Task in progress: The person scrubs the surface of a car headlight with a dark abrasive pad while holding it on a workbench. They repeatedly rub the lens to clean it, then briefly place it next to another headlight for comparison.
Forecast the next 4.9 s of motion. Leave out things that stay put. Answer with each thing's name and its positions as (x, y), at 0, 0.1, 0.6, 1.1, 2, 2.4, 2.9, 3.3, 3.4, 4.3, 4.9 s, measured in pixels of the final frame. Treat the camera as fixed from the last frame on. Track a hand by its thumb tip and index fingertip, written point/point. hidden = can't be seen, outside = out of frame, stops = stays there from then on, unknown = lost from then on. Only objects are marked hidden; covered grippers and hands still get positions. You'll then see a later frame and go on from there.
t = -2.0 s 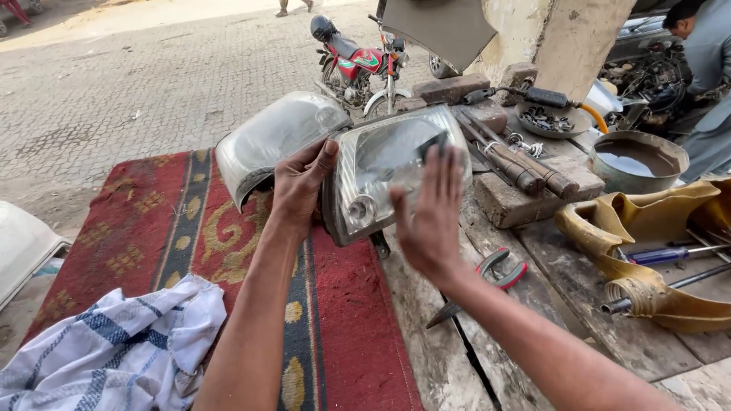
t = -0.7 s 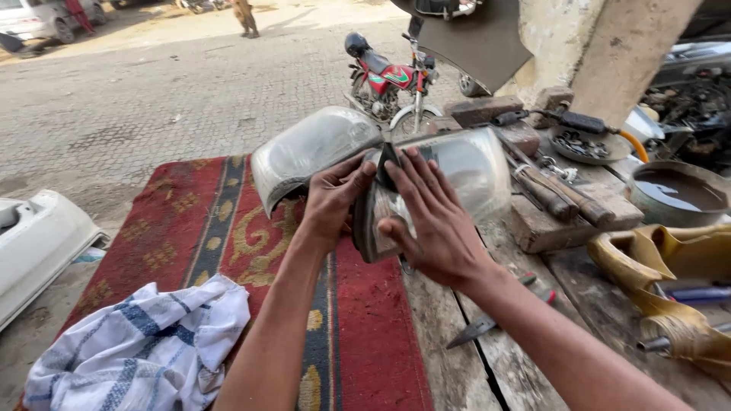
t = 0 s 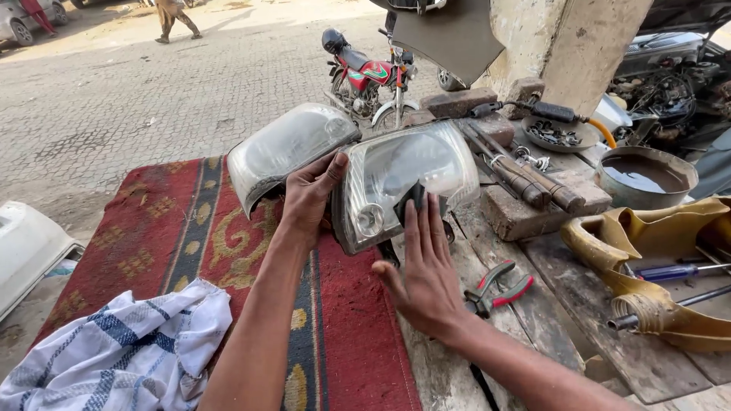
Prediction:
dark abrasive pad: (415, 202) (450, 184) (375, 203) (372, 205) (376, 196) (392, 170) (381, 196) (401, 140) (401, 139) (388, 194) (381, 208)
left hand: (344, 155)/(341, 148) (347, 155)/(343, 148) (343, 158)/(353, 159) (345, 160)/(354, 158) (343, 160)/(354, 164) (345, 163)/(356, 170) (346, 158)/(349, 155) stops
right hand: (377, 256)/(409, 200) (413, 218)/(449, 181) (343, 288)/(356, 208) (342, 308)/(352, 214) (340, 290)/(353, 203) (372, 230)/(383, 169) (343, 278)/(355, 202) (364, 190)/(386, 142) (365, 180)/(396, 137) (380, 255)/(371, 197) (374, 272)/(367, 214)

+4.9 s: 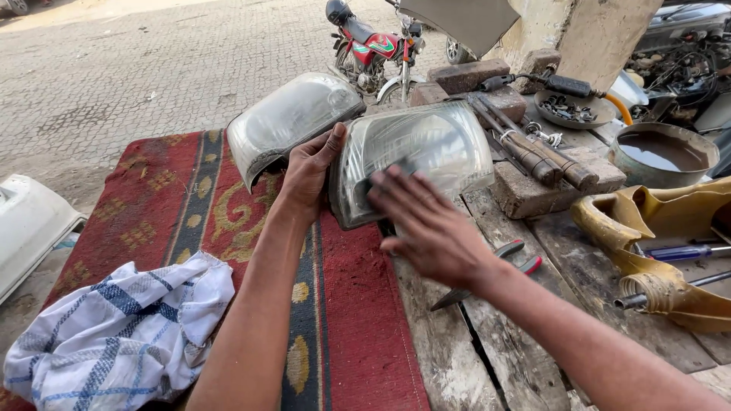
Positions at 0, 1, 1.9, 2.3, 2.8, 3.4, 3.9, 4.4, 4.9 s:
clear car headlight: (411, 160) (410, 164) (418, 167) (407, 165) (409, 166) (404, 166) (395, 173) (409, 168) (403, 172)
dark abrasive pad: (386, 180) (405, 118) (407, 110) (435, 141) (386, 179) (384, 181) (405, 112) (388, 181) (457, 118)
left hand: (346, 127)/(352, 127) (348, 130)/(353, 130) (359, 130)/(363, 128) (348, 131)/(354, 135) (344, 131)/(356, 140) (368, 126)/(361, 129) (372, 145)/(360, 136) (371, 139)/(363, 135) (375, 146)/(362, 137)
right hand: (378, 246)/(372, 187) (408, 157)/(406, 116) (398, 149)/(409, 112) (418, 193)/(434, 141) (364, 248)/(366, 188) (361, 251)/(361, 194) (402, 140)/(399, 131) (368, 248)/(371, 192) (444, 129)/(452, 111)

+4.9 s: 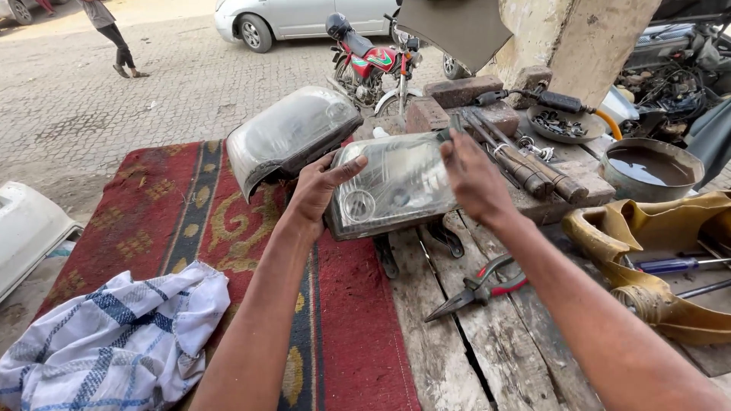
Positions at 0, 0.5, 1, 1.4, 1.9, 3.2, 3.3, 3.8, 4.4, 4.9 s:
clear car headlight: (399, 183) (396, 180) (403, 182) (400, 178) (405, 179) (401, 180) (405, 179) (414, 177) (402, 182) (396, 182)
dark abrasive pad: (451, 131) (444, 132) (435, 160) (448, 169) (377, 148) (428, 140) (386, 157) (357, 163) (451, 152) (426, 122)
left hand: (371, 158)/(358, 148) (368, 155)/(352, 146) (371, 152)/(358, 145) (361, 144)/(352, 145) (364, 148)/(358, 150) (361, 148)/(353, 145) (359, 145)/(354, 144) (364, 144)/(362, 145) (365, 158)/(355, 154) (365, 155)/(355, 147)
right hand: (438, 141)/(447, 124) (424, 156)/(441, 137) (414, 196)/(431, 153) (410, 213)/(440, 163) (356, 188)/(365, 144) (393, 161)/(416, 132) (366, 201)/(382, 162) (338, 216)/(355, 162) (427, 185)/(447, 147) (404, 133)/(420, 123)

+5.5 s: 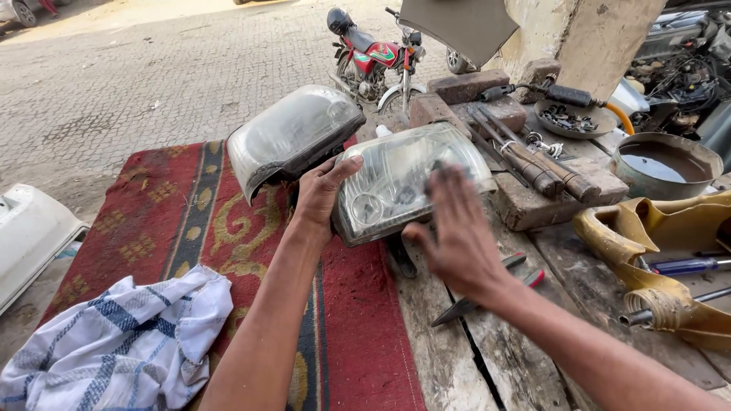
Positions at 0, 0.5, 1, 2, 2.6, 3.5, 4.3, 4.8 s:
clear car headlight: (411, 180) (411, 179) (411, 178) (410, 175) (402, 177) (410, 170) (400, 168) (397, 169)
dark abrasive pad: (440, 175) (426, 192) (414, 174) (348, 204) (408, 141) (340, 138) (365, 177) (362, 215)
left hand: (367, 161)/(359, 153) (366, 161)/(357, 154) (368, 157)/(360, 154) (361, 156)/(359, 150) (336, 132)/(380, 152) (341, 131)/(372, 149) (345, 128)/(375, 154) (340, 120)/(371, 146)
right hand: (402, 224)/(429, 171) (368, 258)/(408, 191) (365, 245)/(402, 173) (348, 280)/(337, 214) (391, 174)/(406, 139) (340, 183)/(338, 140) (354, 252)/(352, 179) (345, 324)/(333, 247)

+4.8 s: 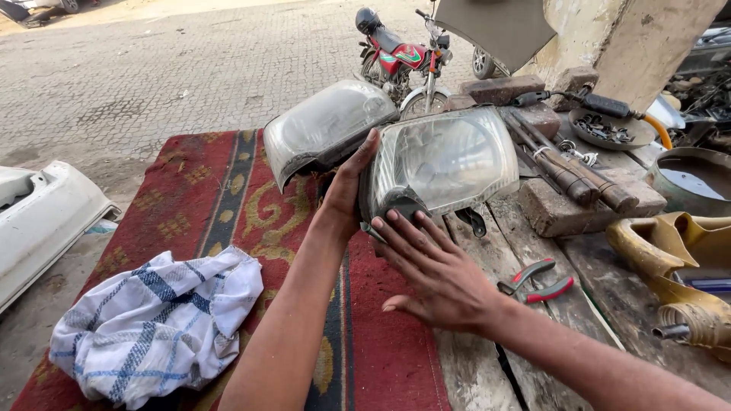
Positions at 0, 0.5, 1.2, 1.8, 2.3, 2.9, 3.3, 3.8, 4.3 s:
dark abrasive pad: (400, 209) (457, 135) (425, 160) (421, 190) (445, 179) (434, 202) (398, 208) (396, 206) (407, 177)
left hand: (389, 114)/(415, 142) (394, 127)/(414, 142) (393, 125)/(409, 150) (390, 123)/(408, 142) (390, 125)/(409, 142) (370, 135)/(396, 139) (368, 136)/(395, 137) (373, 135)/(404, 139) (385, 127)/(407, 147)
right hand: (377, 313)/(369, 238) (427, 177)/(446, 128) (383, 243)/(394, 170) (381, 274)/(396, 199) (401, 243)/(425, 171) (385, 261)/(422, 197) (355, 288)/(380, 216) (369, 299)/(373, 224) (394, 244)/(387, 185)

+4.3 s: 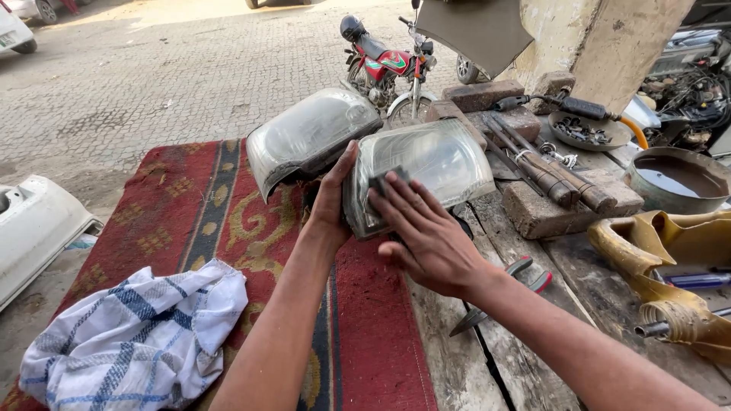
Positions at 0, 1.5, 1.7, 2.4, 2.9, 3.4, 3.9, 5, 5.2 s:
clear car headlight: (418, 174) (430, 177) (434, 178) (433, 182) (439, 179) (433, 175) stops
dark abrasive pad: (388, 185) hidden hidden (445, 123) (407, 139) (466, 122) (453, 125) (505, 121) (509, 174)
left hand: (364, 135)/(389, 154) (376, 152)/(389, 164) (383, 150)/(395, 160) (388, 155)/(398, 160) (382, 155)/(395, 157) (391, 150)/(401, 151) (383, 151)/(399, 162) stops
right hand: (379, 253)/(370, 194) (511, 127)/(515, 122) (521, 125)/(477, 159) (442, 155)/(435, 123) (385, 210)/(399, 144) (442, 171)/(459, 122) (433, 184)/(442, 126) (487, 130)/(504, 109) (498, 162)/(508, 168)

